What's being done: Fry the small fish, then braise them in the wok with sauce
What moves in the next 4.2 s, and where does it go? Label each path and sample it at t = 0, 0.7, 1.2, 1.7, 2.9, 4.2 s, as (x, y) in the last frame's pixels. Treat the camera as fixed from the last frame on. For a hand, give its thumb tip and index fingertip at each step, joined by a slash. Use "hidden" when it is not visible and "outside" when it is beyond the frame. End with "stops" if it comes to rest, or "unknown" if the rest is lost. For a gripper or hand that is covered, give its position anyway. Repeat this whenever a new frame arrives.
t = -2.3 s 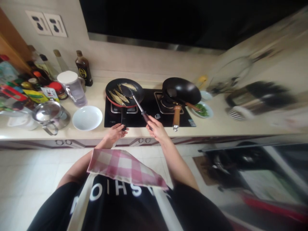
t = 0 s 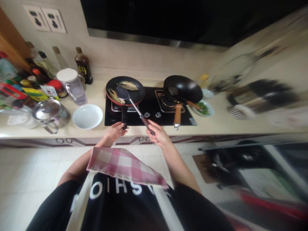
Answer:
metal spatula with dark handle: (136, 108) (137, 107) (137, 108) hidden (133, 91) (139, 92)
small fish: (119, 98) hidden hidden hidden (125, 95) (125, 95)

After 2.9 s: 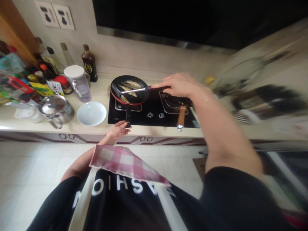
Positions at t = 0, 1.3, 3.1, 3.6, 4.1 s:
metal spatula with dark handle: (139, 90) (145, 91) (156, 85) (153, 96) (147, 99)
small fish: (123, 98) (125, 94) (128, 88) (128, 88) (125, 90)
right hand: (160, 90)/(151, 88) (170, 89)/(161, 89) (172, 97)/(169, 90) (164, 110)/(165, 104) (160, 114)/(160, 107)

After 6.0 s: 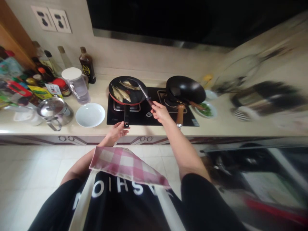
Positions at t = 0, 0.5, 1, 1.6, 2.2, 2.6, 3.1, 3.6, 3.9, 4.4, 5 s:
metal spatula with dark handle: (144, 93) (143, 95) (145, 95) (140, 93) (141, 86) (147, 83) (144, 86) (142, 90) (141, 93) (145, 93) (146, 96)
small fish: hidden hidden (127, 88) (127, 88) hidden hidden hidden (124, 85) (121, 87) (124, 88) (124, 88)
left hand: (125, 121)/(126, 124) (111, 130)/(111, 132) (104, 132)/(105, 134) (104, 131)/(105, 133) (104, 131)/(105, 132) (103, 132)/(104, 134) (94, 141)/(93, 142) unknown
right hand: (151, 105)/(152, 101) (165, 106)/(158, 101) (171, 93)/(162, 93) (158, 94)/(155, 94) (161, 89)/(156, 88) (158, 94)/(157, 87) (151, 100)/(153, 94) (151, 102)/(152, 98) (153, 107)/(152, 102) (154, 106)/(154, 103) (154, 110)/(154, 106)

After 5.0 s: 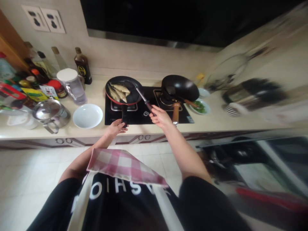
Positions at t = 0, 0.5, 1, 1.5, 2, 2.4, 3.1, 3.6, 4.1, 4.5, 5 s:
metal spatula with dark handle: (142, 96) (144, 100) (149, 97) (142, 95) (134, 96) (139, 98) (135, 102) (134, 103) (129, 95) (125, 98) (141, 95)
small fish: (121, 89) (121, 89) (121, 89) (121, 89) (121, 89) (121, 89) (121, 89) (121, 89) (121, 89) (121, 89) (127, 91)
small fish: hidden hidden (138, 93) (131, 88) (129, 88) (125, 89) (125, 89) (125, 89) (125, 89) (125, 89) (130, 89)
left hand: (126, 122)/(125, 122) (126, 123)/(125, 122) (126, 123)/(125, 122) (126, 123)/(125, 121) (126, 123)/(125, 122) (126, 123)/(126, 122) (126, 123)/(125, 123) (125, 123)/(123, 121) (127, 123)/(126, 123) (125, 123)/(123, 122) (127, 114)/(127, 117)
right hand: (151, 109)/(151, 105) (154, 112)/(154, 110) (155, 113)/(157, 108) (146, 110)/(149, 106) (143, 111)/(142, 103) (150, 115)/(149, 107) (149, 120)/(147, 112) (148, 120)/(146, 112) (138, 110)/(137, 101) (135, 111)/(133, 103) (151, 116)/(151, 108)

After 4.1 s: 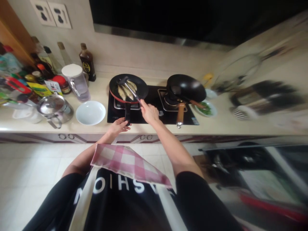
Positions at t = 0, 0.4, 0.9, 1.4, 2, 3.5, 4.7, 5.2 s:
metal spatula with dark handle: (133, 93) (129, 95) (146, 93) (151, 95) (155, 98) (156, 99) (151, 95) (142, 96)
small fish: (122, 93) (122, 93) (123, 92) (127, 90) (130, 89) (127, 91) (122, 90) (122, 91)
small fish: (128, 93) (129, 92) (129, 92) (132, 90) (135, 90) (135, 90) (130, 90) (129, 92)
small fish: (128, 86) (128, 86) (132, 87) (138, 86) (144, 85) (144, 86) (135, 85) (133, 86)
small fish: (132, 85) (132, 85) (135, 85) (142, 83) (146, 84) (147, 84) (139, 83) (135, 85)
left hand: (130, 121)/(129, 121) (128, 121)/(126, 120) (130, 112)/(130, 115) (134, 115)/(129, 115) (136, 113)/(131, 113) (132, 115)/(127, 116) (128, 115)/(122, 116) (128, 113)/(126, 115)
right hand: (142, 108)/(141, 100) (139, 109)/(137, 101) (155, 115)/(155, 107) (159, 120)/(160, 111) (161, 121)/(162, 112) (161, 121)/(162, 114) (157, 115)/(158, 109) (145, 109)/(148, 104)

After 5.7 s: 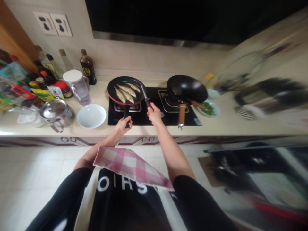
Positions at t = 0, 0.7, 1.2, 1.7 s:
metal spatula with dark handle: (145, 95) (146, 100) (145, 105) (142, 105)
small fish: (134, 87) (126, 88) (126, 88) hidden
left hand: (131, 117)/(130, 118) (120, 127)/(119, 129) (110, 134)/(108, 135) (107, 135)/(105, 136)
right hand: (148, 107)/(150, 102) (158, 119)/(157, 112) (161, 123)/(159, 115) (161, 123)/(157, 114)

